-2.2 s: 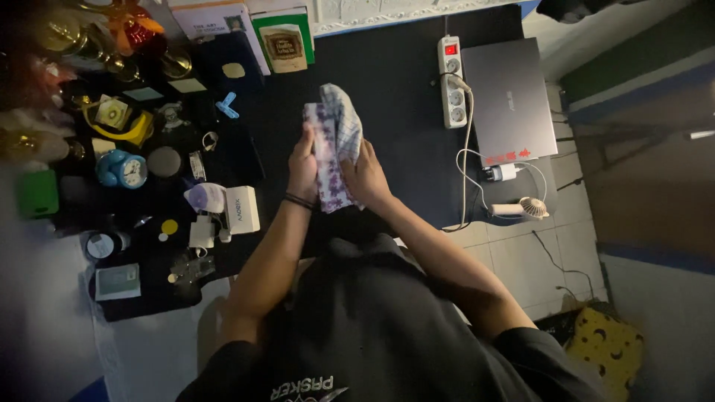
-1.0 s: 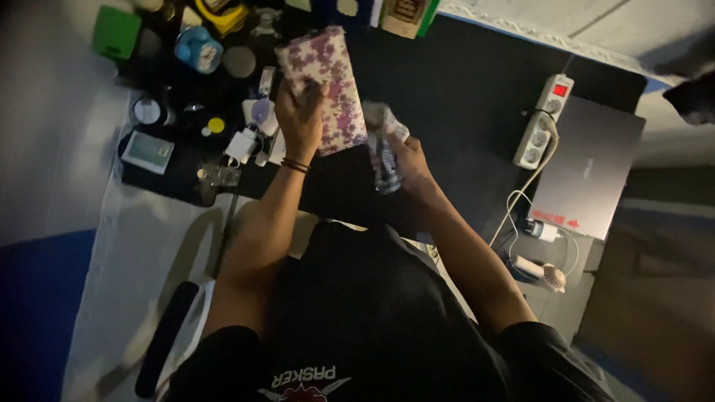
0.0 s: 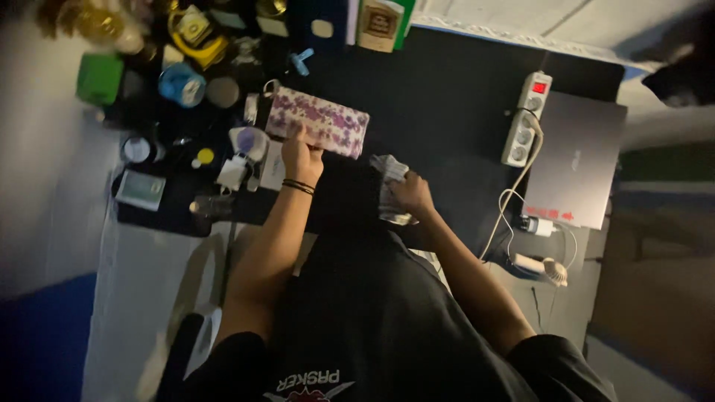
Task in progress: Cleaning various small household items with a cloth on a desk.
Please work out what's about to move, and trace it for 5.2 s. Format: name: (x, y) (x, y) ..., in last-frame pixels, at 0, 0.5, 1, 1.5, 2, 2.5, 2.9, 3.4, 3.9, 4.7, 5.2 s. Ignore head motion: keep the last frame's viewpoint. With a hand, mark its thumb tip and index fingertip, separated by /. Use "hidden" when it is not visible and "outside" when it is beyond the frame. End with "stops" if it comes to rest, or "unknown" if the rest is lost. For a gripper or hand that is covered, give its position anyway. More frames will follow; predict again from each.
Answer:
purple floral wallet: (318, 123) (295, 70) (263, 64) (279, 78) (277, 89) (321, 90) (354, 105) (373, 114) (362, 95) (283, 87) (297, 93)
white checked cloth: (392, 188) (430, 82) (370, 89) (385, 114) (361, 175) (376, 209) (448, 174) (459, 219) (486, 200) (468, 104) (443, 20)
left hand: (300, 123)/(303, 120) (269, 79)/(268, 67) (235, 77)/(237, 64) (254, 89)/(256, 80) (254, 97)/(252, 85) (299, 95)/(301, 87) (336, 110)/(333, 95) (357, 116)/(354, 102) (343, 102)/(341, 86) (262, 92)/(266, 83) (272, 99)/(280, 87)
right hand: (393, 181)/(401, 181) (433, 127)/(443, 86) (355, 130)/(357, 105) (384, 144)/(381, 132) (355, 203)/(346, 191) (362, 243)/(357, 234) (423, 194)/(419, 179) (422, 244)/(431, 219) (445, 208)/(458, 197) (429, 142)/(439, 119) (396, 70)/(398, 38)

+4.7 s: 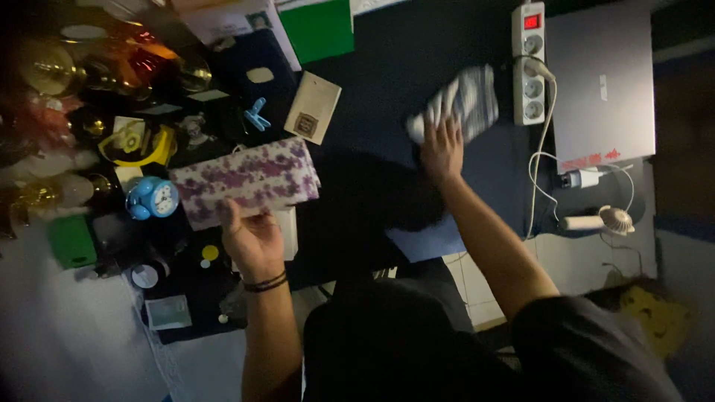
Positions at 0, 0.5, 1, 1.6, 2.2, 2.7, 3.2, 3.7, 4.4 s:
purple floral wallet: (246, 182) (263, 185) (279, 172) (327, 169) (331, 168) (296, 183) (230, 237) (237, 235) (247, 229)
white checked cloth: (459, 106) (393, 22) (461, 51) (497, 236) (516, 164) (516, 213) (422, 216) stops
small tan book: (313, 107) (313, 107) (313, 107) (313, 107) (313, 107) (313, 107) (315, 93) (319, 82) (323, 79)
left hand: (226, 203)/(227, 184) (240, 207)/(242, 187) (258, 188)/(257, 170) (308, 184)/(302, 159) (309, 182)/(307, 164) (275, 200)/(274, 181) (212, 260)/(207, 242) (223, 260)/(219, 245) (233, 255)/(226, 236)
right hand: (425, 141)/(427, 112) (360, 79)/(348, 44) (409, 77)/(428, 45) (472, 227)/(483, 213) (462, 178)/(482, 157) (478, 208)/(486, 184) (318, 136)/(320, 87) (317, 129)/(309, 90) (331, 143)/(306, 90)

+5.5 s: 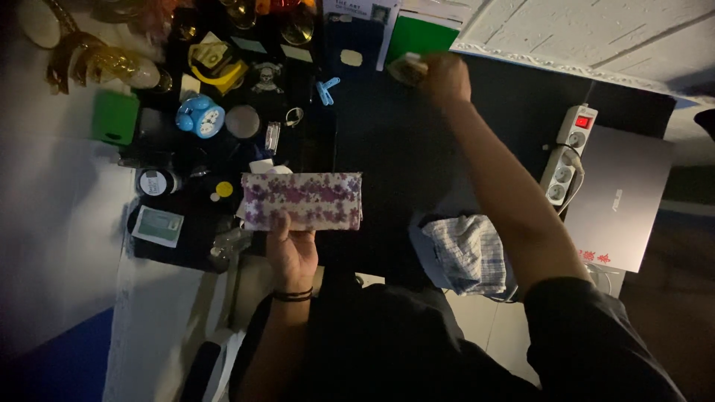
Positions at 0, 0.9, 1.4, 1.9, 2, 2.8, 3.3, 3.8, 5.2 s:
purple floral wallet: (302, 201) (310, 195) (311, 195) (319, 190) (325, 187) (362, 155) (367, 141) stops
white checked cloth: (467, 254) (467, 254) (467, 254) (467, 254) (467, 254) (467, 254) (467, 254) (467, 254) (534, 285)
small tan book: (407, 69) (413, 56) (414, 54) (422, 65) stops
left hand: (282, 216)/(277, 196) (289, 208)/(289, 193) (289, 207)/(291, 194) (300, 202)/(297, 190) (307, 199)/(304, 180) (363, 175)/(337, 149) (362, 178)/(357, 152) (363, 177)/(361, 154) (474, 253)/(495, 243)
right hand: (425, 76)/(420, 61) (434, 34)/(429, 31) (430, 39)/(434, 38) (415, 80)/(419, 73) (404, 115)/(404, 114) (378, 190)/(379, 183) (375, 172)/(383, 170) (377, 170)/(383, 164) (501, 276)/(523, 260)

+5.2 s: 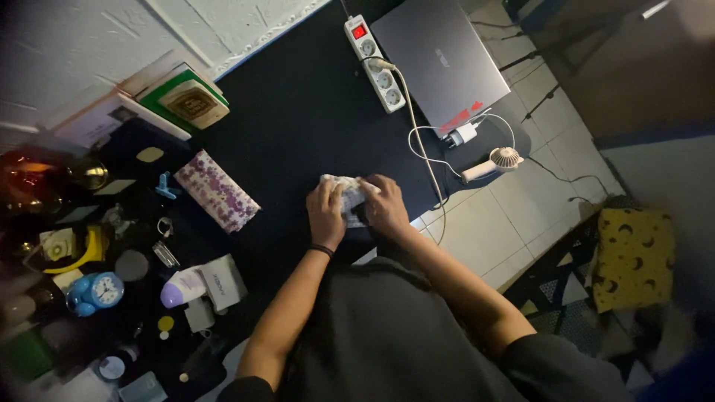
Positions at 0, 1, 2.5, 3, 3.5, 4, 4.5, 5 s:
white checked cloth: (350, 198) (290, 191) (280, 73) (260, 76) (264, 90) (267, 209) (282, 225) (288, 220)
small tan book: (194, 105) (194, 105) (194, 105) (194, 105) (194, 105) (194, 105) (194, 105) (216, 168)
left hand: (336, 204)/(340, 184) (266, 261)/(249, 257) (271, 251)/(252, 254) (269, 249)/(247, 249) (276, 250)/(256, 252) (268, 254)/(253, 254) (170, 201)/(165, 179) (216, 196)/(210, 171)
right hand: (366, 203)/(362, 178) (288, 221)/(270, 193) (288, 88)/(282, 66) (260, 94)/(256, 67) (301, 103)/(293, 100) (277, 226)/(259, 223) (301, 237)/(276, 233) (299, 239)/(277, 231)

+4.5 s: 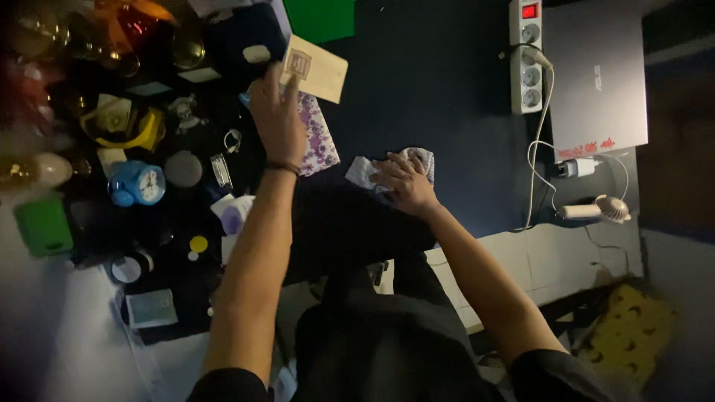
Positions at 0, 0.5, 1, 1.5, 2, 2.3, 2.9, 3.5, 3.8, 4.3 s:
white checked cloth: (389, 173) (397, 170) (397, 170) (395, 170) (395, 168) (395, 167) outside (418, 65) (480, 175) (400, 131)
small tan book: (314, 69) (329, 80) (332, 82) (317, 36) (311, 25) (313, 21) (309, 15) stops
left hand: (289, 99)/(297, 70) (326, 113)/(332, 82) (345, 81)/(343, 70) (352, 57)/(351, 42) (349, 40)/(346, 33) (352, 38)/(354, 29) (353, 115)/(347, 105) (339, 123)/(332, 108) (347, 132)/(343, 118) (341, 145)/(341, 130)
right hand: (394, 192)/(372, 178) (391, 194)/(373, 176) (390, 193)/(371, 176) (389, 194)/(371, 177) (390, 194)/(371, 177) (389, 195)/(373, 175) (395, 2)/outside (414, 90)/(401, 65) (471, 169)/(475, 167) (384, 152)/(387, 121)

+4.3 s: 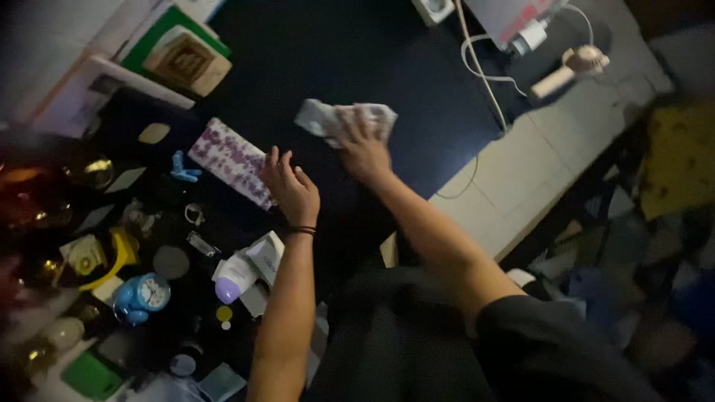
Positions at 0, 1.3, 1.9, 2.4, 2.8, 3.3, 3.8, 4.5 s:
white checked cloth: (345, 121) (362, 231) (379, 196) (478, 122) (473, 131) (473, 131) (473, 131) (439, 124)
pale pink handheld fan: (572, 69) (572, 69) (572, 69) (572, 69) (589, 71) (567, 55) (426, 113) (320, 190)
left hand: (295, 166)/(287, 152) (318, 157)/(316, 139) (324, 158)/(321, 132) (326, 162)/(319, 137) (350, 165)/(341, 152) (375, 150)/(367, 139) (396, 128)/(384, 112) (293, 171)/(311, 144)
right hand: (345, 146)/(329, 117) (374, 234)/(365, 223) (373, 203)/(365, 185) (462, 146)/(464, 127) (544, 85)/(537, 95) (533, 64)/(534, 76) (423, 132)/(424, 132) (429, 159)/(426, 133)

